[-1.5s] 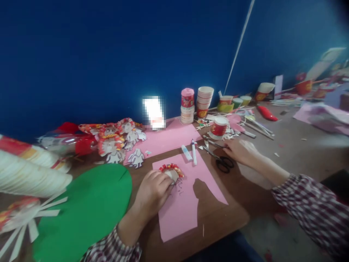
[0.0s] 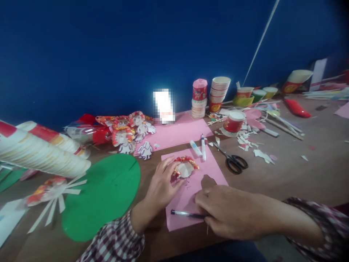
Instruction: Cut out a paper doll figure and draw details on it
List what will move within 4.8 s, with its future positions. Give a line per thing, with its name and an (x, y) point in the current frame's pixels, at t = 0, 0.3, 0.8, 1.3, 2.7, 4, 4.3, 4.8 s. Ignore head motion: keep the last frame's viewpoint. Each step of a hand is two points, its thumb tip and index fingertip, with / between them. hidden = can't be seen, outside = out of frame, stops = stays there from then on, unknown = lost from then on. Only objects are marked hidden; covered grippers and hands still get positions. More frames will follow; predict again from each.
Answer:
black and clear pen: (189, 214) (191, 193) (188, 171) (186, 172) (202, 144) (202, 158) (208, 154) (207, 156)
left hand: (182, 177)/(180, 163) (178, 179)/(179, 165) (175, 178)/(184, 173) (173, 180)/(178, 178) (190, 190)/(189, 180) (182, 184)/(184, 181) (178, 180)/(180, 180) (177, 181)/(180, 179)
right hand: (210, 216)/(207, 216) (208, 200)/(203, 202) (190, 175)/(191, 177) (190, 176)/(193, 178) (198, 145)/(199, 146) (190, 162)/(190, 162) (191, 157)/(192, 157) (191, 158)/(192, 159)

